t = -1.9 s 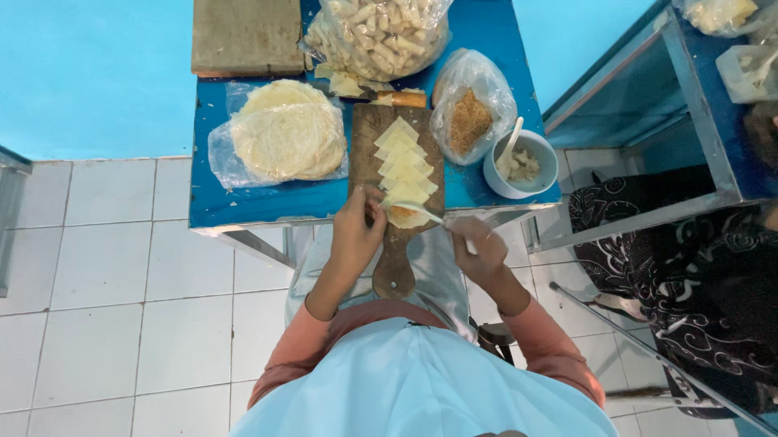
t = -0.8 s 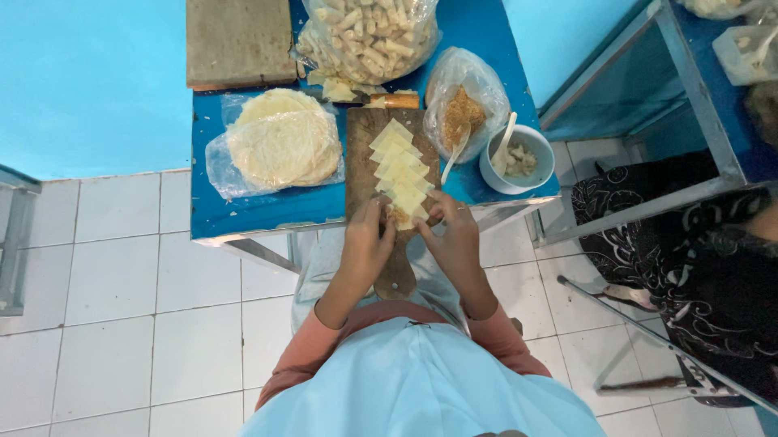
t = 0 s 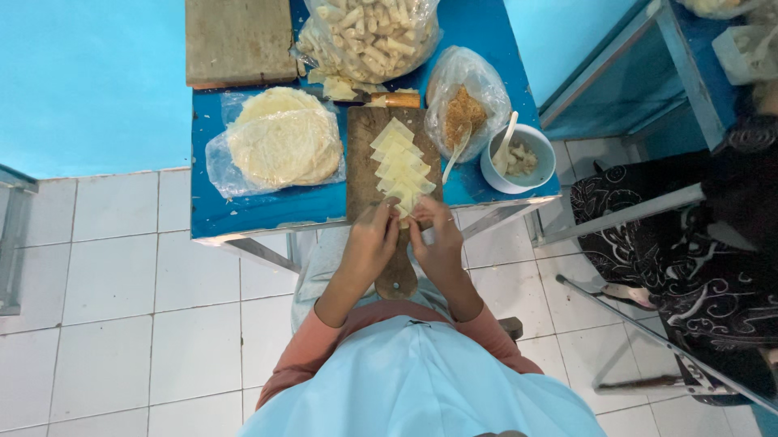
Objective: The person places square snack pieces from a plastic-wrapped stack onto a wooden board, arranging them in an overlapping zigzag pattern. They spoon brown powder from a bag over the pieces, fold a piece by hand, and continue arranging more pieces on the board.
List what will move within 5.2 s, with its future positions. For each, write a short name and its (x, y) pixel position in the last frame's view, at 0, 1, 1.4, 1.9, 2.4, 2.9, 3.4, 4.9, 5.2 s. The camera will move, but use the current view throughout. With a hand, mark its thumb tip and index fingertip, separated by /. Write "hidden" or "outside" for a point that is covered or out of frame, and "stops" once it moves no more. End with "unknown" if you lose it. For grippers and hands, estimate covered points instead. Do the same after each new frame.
pale yellow pastry wrapper piece: (405, 218) (405, 214) (404, 211) (402, 212) (402, 207) (402, 203) (400, 184) hidden hidden
left hand: (396, 220)/(397, 200) (396, 224)/(400, 217) (397, 213)/(396, 208) (399, 224)/(400, 212) (392, 207)/(395, 202) (392, 203)/(392, 198) (385, 186)/(381, 175) (391, 200)/(377, 182) (395, 202)/(382, 192)
right hand: (411, 219)/(423, 198) (414, 225)/(422, 193) (409, 214)/(418, 181) (409, 219)/(411, 191) (409, 204)/(411, 173) (407, 202)/(410, 174) (411, 190)/(412, 165) (447, 161)/(470, 119) (449, 164)/(469, 121)

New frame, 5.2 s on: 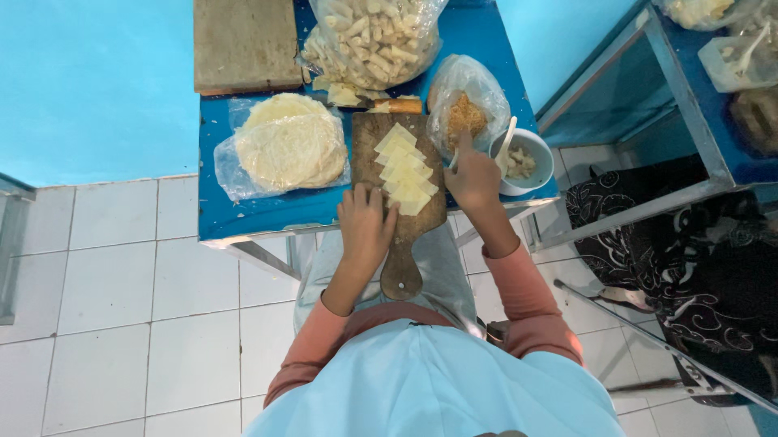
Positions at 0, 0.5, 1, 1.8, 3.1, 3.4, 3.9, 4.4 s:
white plastic spoon: (456, 157) (475, 136) (472, 138) (446, 178) (480, 140) (465, 148) stops
left hand: (396, 207)/(383, 197) (397, 205)/(385, 198) (396, 205)/(384, 193) (386, 215)/(381, 194) (395, 193)/(396, 184) (401, 198)/(400, 187) (404, 202)/(408, 195) (404, 202)/(406, 187)
right hand: (448, 169)/(467, 128) (481, 140)/(493, 121) (484, 142)/(494, 123) (480, 178)/(487, 156) (494, 153)/(509, 136) (429, 202)/(443, 170) (418, 198)/(434, 165) (418, 201)/(434, 172)

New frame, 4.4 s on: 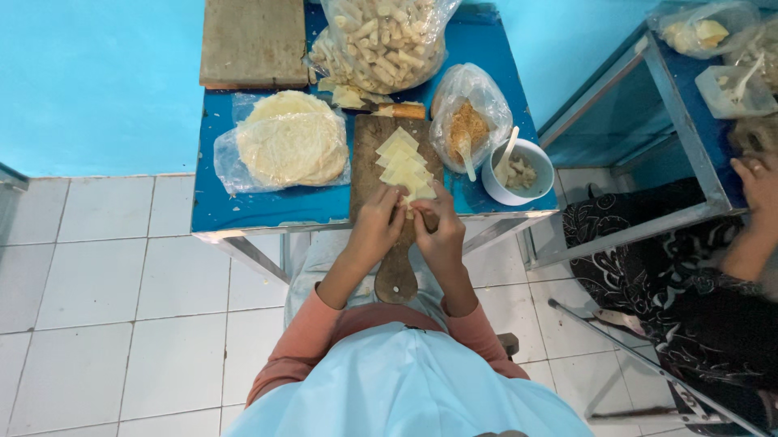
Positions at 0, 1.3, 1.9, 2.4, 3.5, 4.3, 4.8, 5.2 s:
pale yellow pastry wrapper piece: (408, 205) (407, 204) (407, 203) (404, 198) (418, 171) hidden hidden hidden
left hand: (402, 209)/(405, 194) (400, 200)/(399, 196) (397, 203)/(402, 198) (396, 195)/(398, 190) (411, 185)/(404, 161) (393, 167)/(394, 163) (418, 159)/(417, 159) (390, 176)/(390, 170)
right hand: (416, 209)/(434, 180) (413, 203)/(413, 173) (412, 203)/(410, 169) (410, 200)/(410, 168) (429, 172)/(465, 132) unknown

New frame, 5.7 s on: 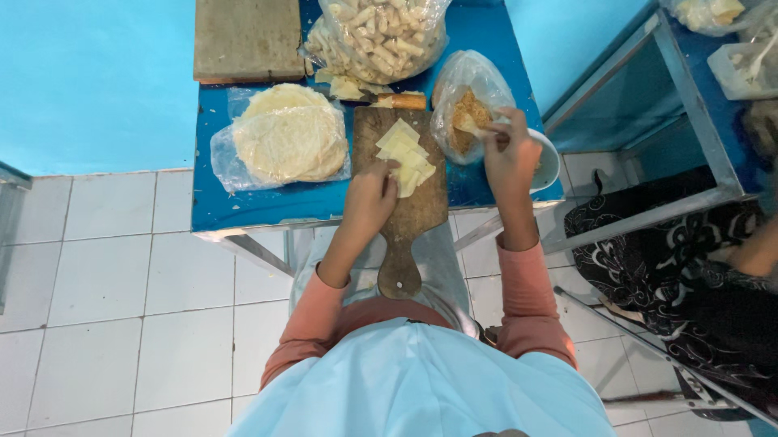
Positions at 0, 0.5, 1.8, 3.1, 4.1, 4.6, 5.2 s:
white plastic spoon: (479, 129) (477, 128) (431, 185) (478, 140) stops
left hand: (391, 178)/(394, 165) (391, 176)/(386, 170) (385, 186)/(384, 176) (392, 195)/(393, 184) (394, 199)/(396, 193) (394, 199)/(394, 192) (393, 191)/(394, 186)
right hand: (489, 131)/(499, 111) (484, 129)/(497, 111) (464, 189)/(472, 172) (428, 198)/(439, 167) (413, 209)/(412, 170) (408, 201)/(411, 162) (406, 195)/(404, 161)

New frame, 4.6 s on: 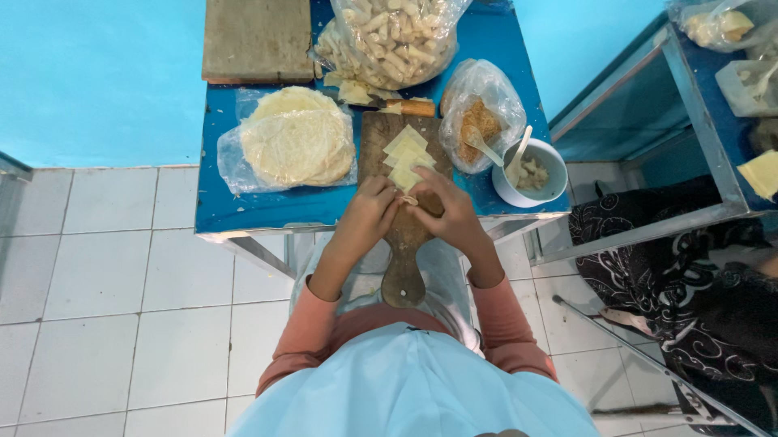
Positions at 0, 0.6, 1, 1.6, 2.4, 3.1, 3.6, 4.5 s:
white plastic spoon: (485, 147) (485, 147) (485, 147) (485, 147) (485, 147) (485, 147) (485, 147) (481, 128)
pale yellow pastry wrapper piece: (407, 198) (405, 194) (403, 191) (400, 180) (408, 160) (440, 165) hidden hidden
left hand: (398, 205)/(398, 197) (397, 196)/(398, 191) (397, 196)/(398, 191) (394, 184)/(393, 180) (401, 174)/(397, 156) (379, 171)/(372, 152) (383, 176)/(378, 159) (393, 177)/(390, 163)
right hand: (412, 207)/(416, 168) (409, 200)/(409, 167) (408, 196)/(408, 153) (403, 189)/(401, 154) (419, 163)/(433, 128) (451, 162)/(425, 120) (489, 84)/(493, 58) (491, 134)/(492, 115)

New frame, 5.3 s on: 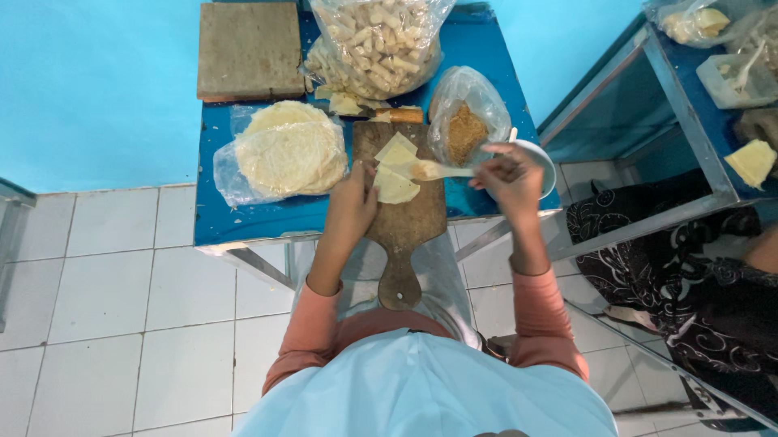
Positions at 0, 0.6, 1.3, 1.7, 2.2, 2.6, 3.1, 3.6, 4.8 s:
white plastic spoon: (444, 171) (407, 194) (467, 156) stops
left hand: (374, 187)/(369, 171) (371, 183)/(363, 163) (382, 191)/(382, 185) (383, 195)/(386, 190) (385, 196)/(386, 180) (386, 198)/(387, 192) (388, 200)/(388, 190) (387, 200)/(387, 196) (383, 186)/(382, 182)
right hand: (480, 168)/(486, 148) (436, 210)/(435, 205) (436, 183)/(446, 163) (418, 193)/(427, 162) (393, 196)/(398, 163) (406, 207)/(401, 168) (401, 205)/(399, 169) (402, 198)/(401, 164) (399, 188)/(393, 165)

